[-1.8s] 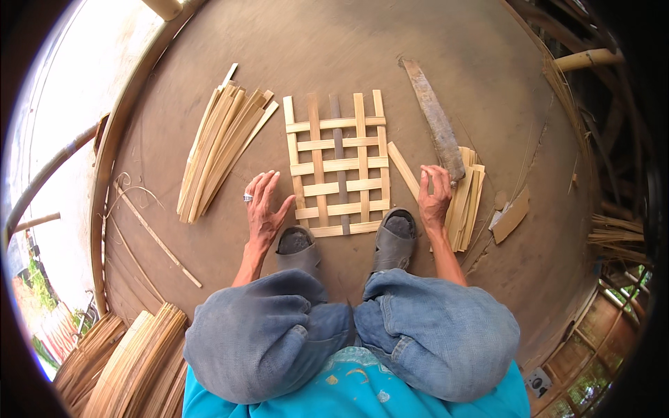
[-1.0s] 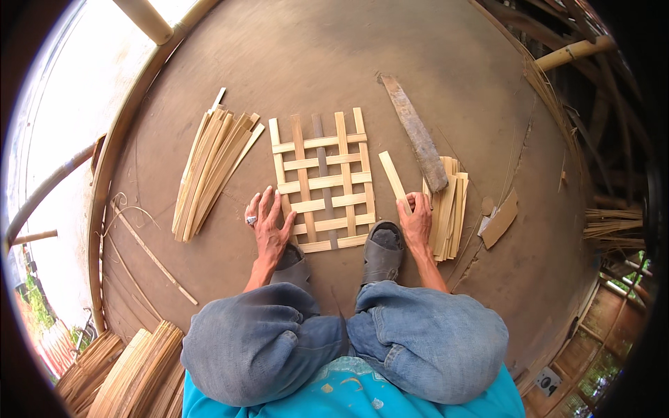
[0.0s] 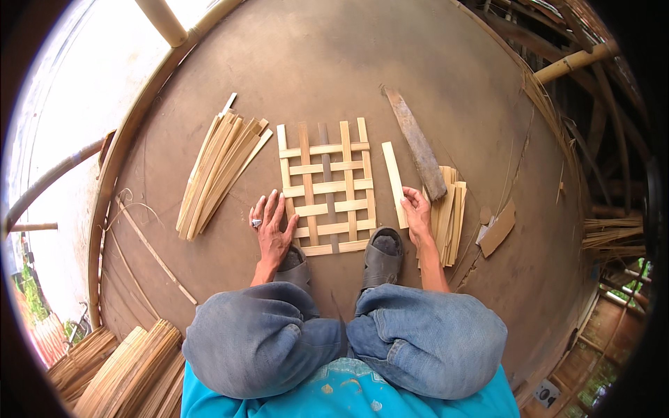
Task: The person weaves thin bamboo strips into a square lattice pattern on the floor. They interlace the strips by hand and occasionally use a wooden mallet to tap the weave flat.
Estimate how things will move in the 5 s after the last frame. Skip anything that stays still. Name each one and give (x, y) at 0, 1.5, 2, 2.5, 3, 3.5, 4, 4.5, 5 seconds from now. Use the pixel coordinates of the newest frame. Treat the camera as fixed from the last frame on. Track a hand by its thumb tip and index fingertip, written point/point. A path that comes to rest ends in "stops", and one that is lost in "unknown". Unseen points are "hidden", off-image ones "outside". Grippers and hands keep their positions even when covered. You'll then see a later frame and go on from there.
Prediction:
woven bamboo lattice: (327, 188) (322, 171) (280, 127) (284, 123) (289, 109) (287, 113) (287, 115) (284, 119) (282, 135)
short flat bamboo strip: (395, 184) (380, 180) (384, 173) stops
rusty machete blade: (416, 141) (416, 141) (416, 141) (427, 106) (249, 142) (235, 126) (234, 126) (245, 146) (406, 128)
left hand: (295, 218)/(281, 197) (276, 212)/(277, 205) (230, 153)/(232, 143) (246, 160)/(241, 143) (251, 164)/(251, 152) (250, 163)/(249, 149) (249, 161)/(249, 149) (248, 161)/(248, 151) (239, 182)/(242, 173)
right hand: (397, 199)/(398, 190) (380, 189)/(379, 187) (415, 168)/(433, 148) (414, 162)/(438, 146) (323, 182)/(294, 137) (317, 169)/(291, 126) (317, 165)/(280, 134) (321, 172)/(286, 139) (407, 164)/(424, 150)

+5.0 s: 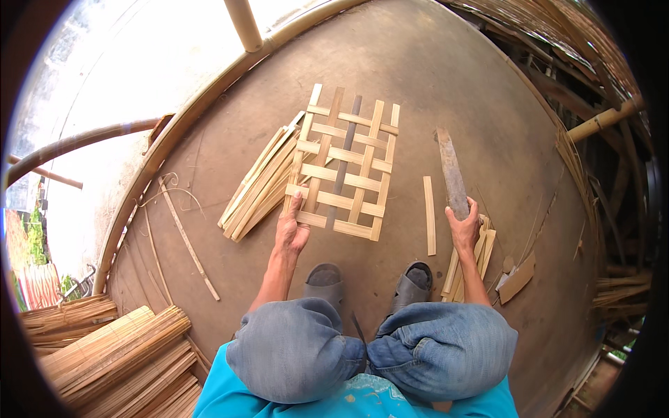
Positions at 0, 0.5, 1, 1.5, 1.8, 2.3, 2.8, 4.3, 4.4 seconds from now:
woven bamboo lattice: (346, 160) (358, 179) (362, 191) (361, 199) (363, 208) (368, 218) stops
left hand: (297, 193)/(299, 186) (310, 215)/(312, 208) (304, 220)/(310, 216) (308, 223)/(309, 216) (314, 232)/(316, 224) (320, 233)/(321, 234) (327, 187)/(324, 170) (293, 134)/(284, 132) (290, 132)/(281, 129)
right hand: (448, 208)/(465, 197) (445, 209)/(463, 196) (396, 216)/(397, 209) (394, 221)/(400, 213) (397, 228)/(404, 220) (400, 239)/(410, 237) (400, 208)/(409, 185) (420, 218)/(428, 201) (424, 220)/(432, 204)

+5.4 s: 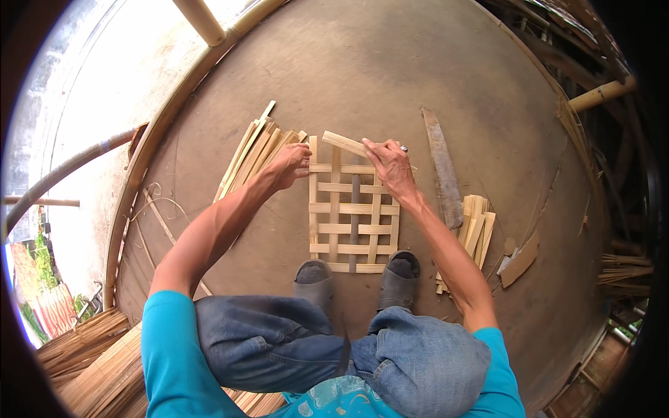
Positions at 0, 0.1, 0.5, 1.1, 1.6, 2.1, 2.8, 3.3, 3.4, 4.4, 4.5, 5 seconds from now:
short flat bamboo strip: (364, 149) (364, 151) (361, 149) (359, 144) (357, 150) (355, 146) (360, 140) (360, 132) stops
left hand: (311, 152)/(314, 148) (314, 154)/(316, 147) (315, 146)/(315, 138) (316, 145)/(317, 139) (313, 145)/(319, 143) (316, 148)/(313, 149) (316, 148)/(311, 152) (324, 147)/(308, 152) stops
right hand: (368, 154)/(364, 143) (367, 157)/(362, 144) (360, 151)/(354, 141) (367, 147)/(369, 144) (355, 149)/(362, 145) (355, 147)/(367, 142) (366, 150)/(367, 154) (361, 138)/(355, 144) (360, 135)/(356, 143) (357, 133)/(353, 146) (357, 133)/(353, 146) (363, 138)/(353, 145)

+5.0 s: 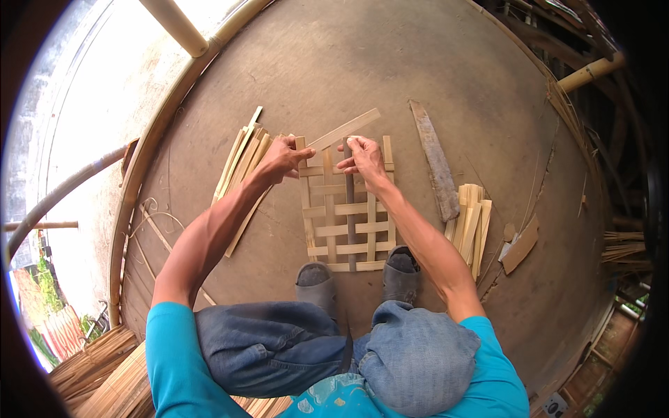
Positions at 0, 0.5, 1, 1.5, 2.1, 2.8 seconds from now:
right hand: (351, 137)/(342, 145) (361, 118)/(357, 107) (359, 140)/(357, 124) (366, 152)/(361, 132) (384, 139)/(384, 127) (384, 138)/(381, 135)

